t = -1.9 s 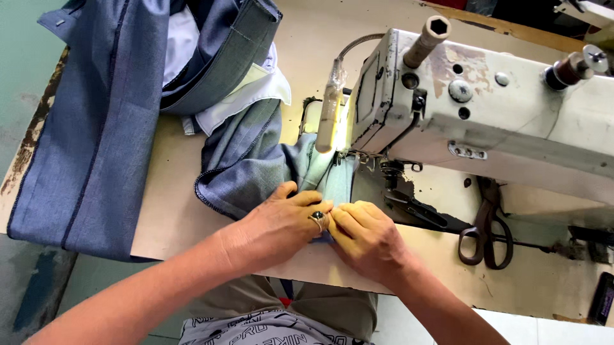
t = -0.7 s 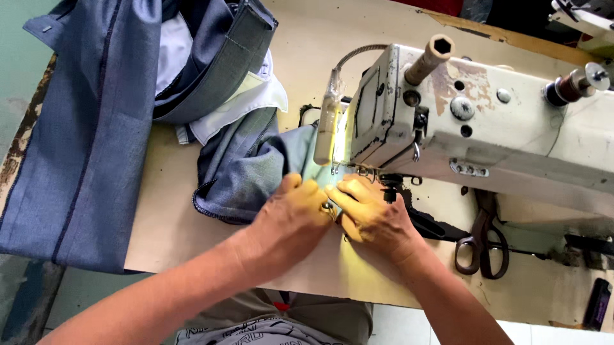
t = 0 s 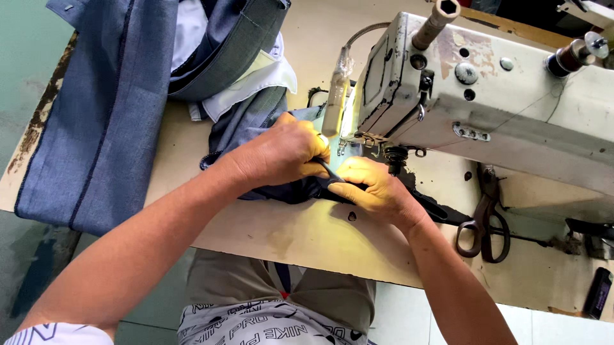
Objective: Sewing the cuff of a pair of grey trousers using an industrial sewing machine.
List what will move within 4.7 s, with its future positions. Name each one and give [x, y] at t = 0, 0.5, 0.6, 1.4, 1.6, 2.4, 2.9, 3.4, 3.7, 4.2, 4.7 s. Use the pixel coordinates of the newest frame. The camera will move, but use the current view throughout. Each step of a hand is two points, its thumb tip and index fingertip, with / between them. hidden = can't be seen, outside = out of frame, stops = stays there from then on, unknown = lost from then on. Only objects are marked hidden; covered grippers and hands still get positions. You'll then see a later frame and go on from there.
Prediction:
left hand: [328, 178]/[314, 168] [340, 178]/[319, 168] [336, 184]/[319, 168] [319, 168]/[319, 174] [325, 189]/[318, 177] [323, 187]/[324, 187] [330, 189]/[331, 194] [332, 184]/[331, 190] [338, 169]/[335, 177] [332, 154]/[328, 160] [324, 187]/[300, 191]
right hand: [330, 185]/[338, 190] [334, 180]/[337, 179] [337, 175]/[340, 176] [337, 176]/[342, 182] [339, 169]/[346, 181] [342, 191]/[340, 183] [337, 196]/[336, 192] [347, 185]/[341, 182] [358, 175]/[346, 167] [344, 166]/[341, 165] [340, 173]/[337, 174]

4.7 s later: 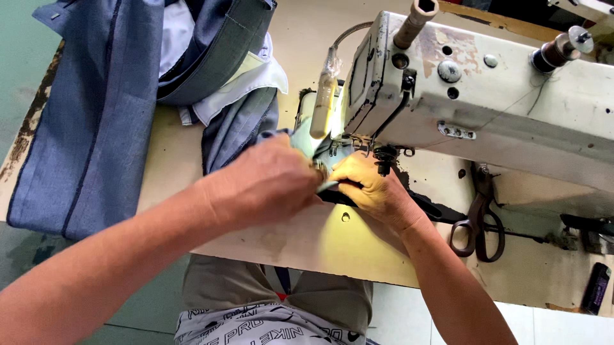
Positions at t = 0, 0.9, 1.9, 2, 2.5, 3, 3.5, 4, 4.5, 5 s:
left hand: [315, 195]/[291, 199] [300, 159]/[292, 156] [333, 235]/[325, 199] [333, 230]/[326, 194] [340, 203]/[323, 169] [322, 176]/[314, 161] [329, 226]/[325, 228] [316, 229]/[312, 190] [327, 222]/[310, 190] [335, 242]/[328, 248]
right hand: [332, 180]/[328, 181] [331, 179]/[331, 175] [331, 207]/[333, 196] [332, 199]/[330, 188] [339, 181]/[329, 169] [344, 177]/[329, 157] [334, 204]/[335, 199] [326, 199]/[337, 214] [329, 187]/[332, 188] [335, 200]/[332, 197]

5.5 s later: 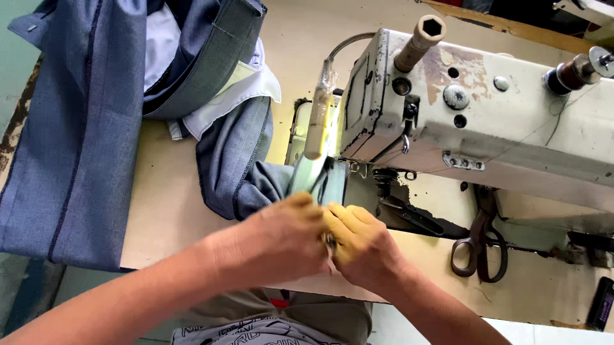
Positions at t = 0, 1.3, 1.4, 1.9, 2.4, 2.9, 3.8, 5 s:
blue-grey trousers: [182, 107] [182, 109] [183, 110] [163, 112] [170, 112] [173, 109] [172, 101] [184, 112]
left hand: [325, 260]/[312, 253] [331, 228]/[317, 195] [323, 224]/[308, 203] [312, 251]/[307, 254] [304, 221]/[297, 226] [303, 216]/[301, 217] [307, 214]/[310, 214] [321, 187]/[321, 187]
right hand: [327, 233]/[327, 226] [341, 207]/[330, 188] [345, 207]/[330, 190] [325, 233]/[329, 243] [315, 233]/[312, 228] [317, 239]/[317, 224] [332, 212]/[324, 211] [371, 213]/[351, 194]

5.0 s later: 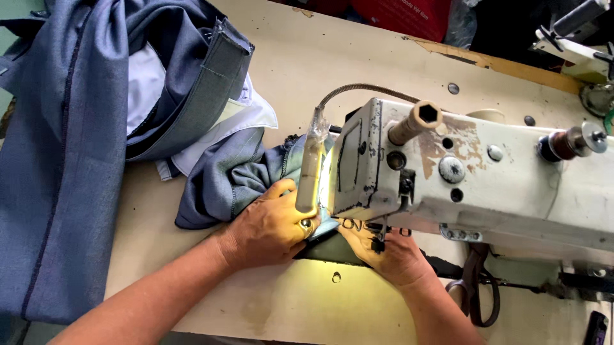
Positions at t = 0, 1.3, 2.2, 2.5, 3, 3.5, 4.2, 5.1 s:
blue-grey trousers: [169, 148] [160, 139] [152, 146] [149, 149] [155, 143] [156, 146] stops
small black thread snips: [409, 267] [409, 267] [409, 267] [409, 267] [409, 267] [409, 267] [385, 259] [284, 274]
left hand: [310, 226]/[310, 226] [307, 214]/[308, 217] [303, 219]/[301, 227] [309, 223]/[300, 227] [309, 216]/[299, 223] [274, 248]/[270, 263] [277, 252]/[297, 239] [277, 255]/[269, 247]
right hand: [361, 243]/[341, 224] [515, 259]/[493, 260] [525, 252]/[487, 288] [358, 220]/[354, 255] [343, 209]/[343, 206] [311, 260]/[304, 242] [398, 254]/[394, 250] [289, 260]/[290, 254]

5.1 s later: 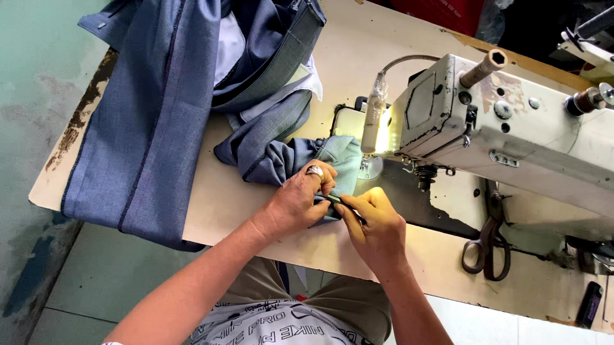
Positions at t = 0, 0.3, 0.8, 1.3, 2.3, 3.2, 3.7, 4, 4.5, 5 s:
small black thread snips: [346, 206] [355, 221] [361, 218] [349, 204] hidden [346, 208] [345, 207] [345, 195] [361, 212] [351, 206]
left hand: [326, 205]/[323, 195] [325, 196]/[331, 193] [331, 183]/[325, 185] [334, 185]/[325, 186] [316, 185]/[309, 186] [325, 180]/[322, 182] [319, 186]/[318, 187] [319, 191]/[311, 196] [299, 182]/[311, 177] [311, 198]/[314, 199]
right hand: [341, 205]/[342, 200] [347, 223]/[347, 214] [354, 220]/[355, 209] [339, 201]/[343, 195] [305, 234]/[298, 225] [336, 215]/[343, 203] [329, 200]/[334, 197] [335, 191]/[342, 189] [344, 208]/[348, 201] [338, 202]/[341, 195]

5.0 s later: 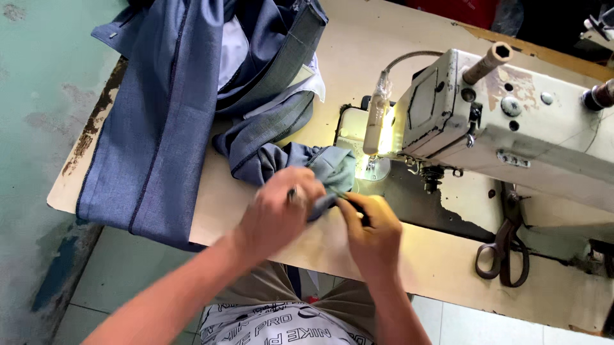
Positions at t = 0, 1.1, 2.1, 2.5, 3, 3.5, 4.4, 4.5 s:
small black thread snips: [354, 206] [411, 204] stops
left hand: [312, 199]/[316, 199] [276, 163]/[279, 159] [285, 202]/[278, 184] [258, 202]/[261, 198] [305, 209]/[319, 205] [309, 209]/[307, 197] [229, 208]/[247, 193] [232, 205]/[248, 191]
right hand: [342, 203]/[346, 195] [375, 216]/[374, 212] [419, 254]/[425, 238] [338, 199]/[353, 175] [357, 202]/[349, 213] [353, 213]/[352, 232] [359, 224]/[360, 214] [357, 228]/[353, 219]

